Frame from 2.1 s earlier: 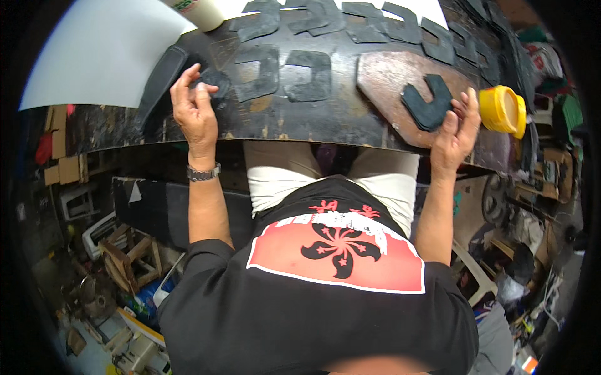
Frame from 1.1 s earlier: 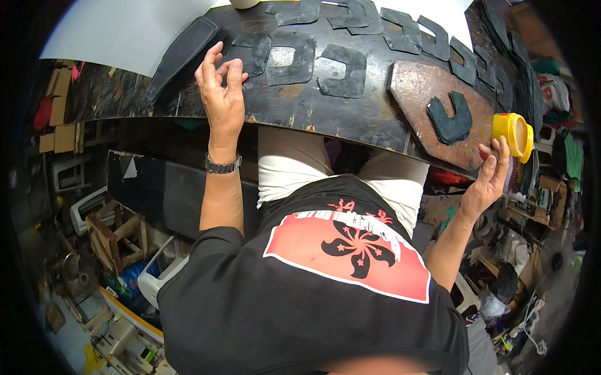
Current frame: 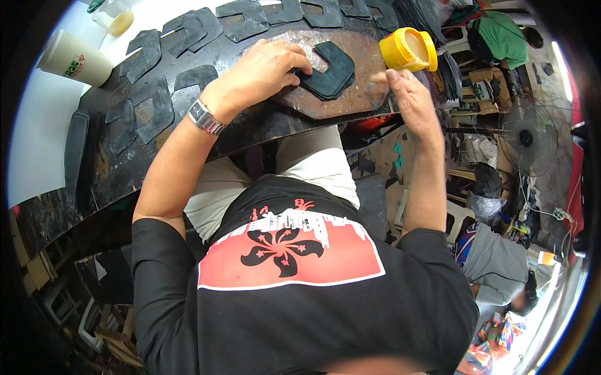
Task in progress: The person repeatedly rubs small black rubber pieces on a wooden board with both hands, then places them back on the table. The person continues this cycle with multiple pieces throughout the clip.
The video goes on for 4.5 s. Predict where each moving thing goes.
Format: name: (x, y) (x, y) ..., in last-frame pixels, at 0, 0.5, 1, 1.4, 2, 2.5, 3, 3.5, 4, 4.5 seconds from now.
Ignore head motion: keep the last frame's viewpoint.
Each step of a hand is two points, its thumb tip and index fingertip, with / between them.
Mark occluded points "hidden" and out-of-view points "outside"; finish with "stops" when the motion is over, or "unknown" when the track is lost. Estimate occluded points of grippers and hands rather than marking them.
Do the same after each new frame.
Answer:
stack of black U-shaped rubber pieces: (330, 85) (328, 87) (329, 83) (328, 90) (326, 89) (318, 85) (318, 84) (331, 73) (326, 81) (333, 81)
left hand: (294, 82)/(303, 70) (295, 79)/(304, 68) (297, 76)/(303, 67) (294, 79)/(303, 69) (296, 79)/(302, 70) (296, 79)/(302, 69) (295, 72)/(302, 64) (271, 49)/(286, 43) (289, 66)/(297, 62) (299, 70)/(308, 52)
right hand: (386, 76)/(375, 81) (337, 90)/(342, 58) (327, 119)/(317, 92) (333, 77)/(338, 48) (331, 77)/(321, 50) (315, 102)/(322, 64) (290, 120)/(326, 70) (284, 110)/(296, 62) (318, 116)/(312, 88) (350, 106)/(336, 84)

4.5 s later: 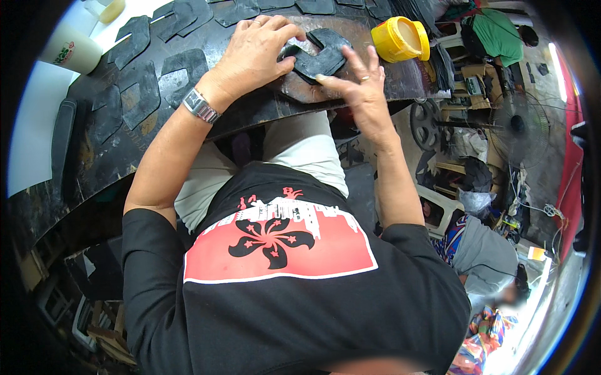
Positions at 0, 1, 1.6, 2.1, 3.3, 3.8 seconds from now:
black U-shaped rubber piece: (325, 60) (316, 63) (320, 55) (299, 42) outside (373, 7)
left hand: (289, 55)/(298, 37) (283, 57)/(291, 46) (292, 45)/(305, 32) (272, 23)/(283, 4) outside (373, 15)/(373, 6)
right hand: (340, 91)/(325, 70) (321, 89)/(321, 59) (369, 78)/(393, 48) (332, 78)/(369, 47) (356, 64)/(389, 47) (355, 66)/(389, 49)

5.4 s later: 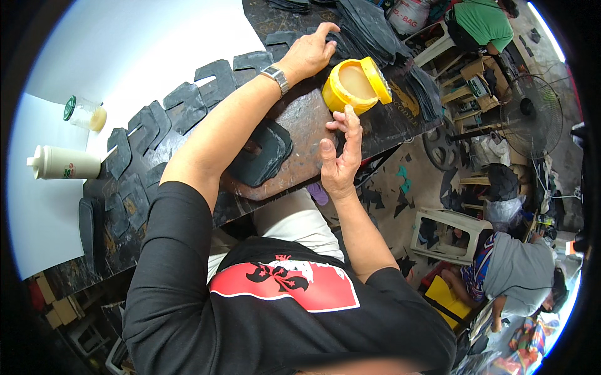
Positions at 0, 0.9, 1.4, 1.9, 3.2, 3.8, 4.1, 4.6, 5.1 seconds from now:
stack of black U-shaped rubber pieces: (265, 156) (267, 154) (271, 150) (275, 146) (274, 151) (278, 146) (270, 152) (268, 145) (267, 137)
left hand: (333, 43)/(335, 29) (247, 165)/(247, 142) (254, 165)/(257, 138) (253, 156)/(259, 136) (254, 152)/(257, 136) (256, 150)/(258, 133) (256, 150)/(258, 133) (244, 139)/(245, 118) (216, 124)/(216, 109)
right hand: (319, 140)/(344, 109) (357, 90)/(372, 84) (314, 140)/(300, 133) (288, 154)/(291, 115) (277, 143)/(273, 103) (304, 146)/(287, 113) (275, 172)/(274, 134) (251, 192)/(280, 134) (241, 184)/(252, 131)

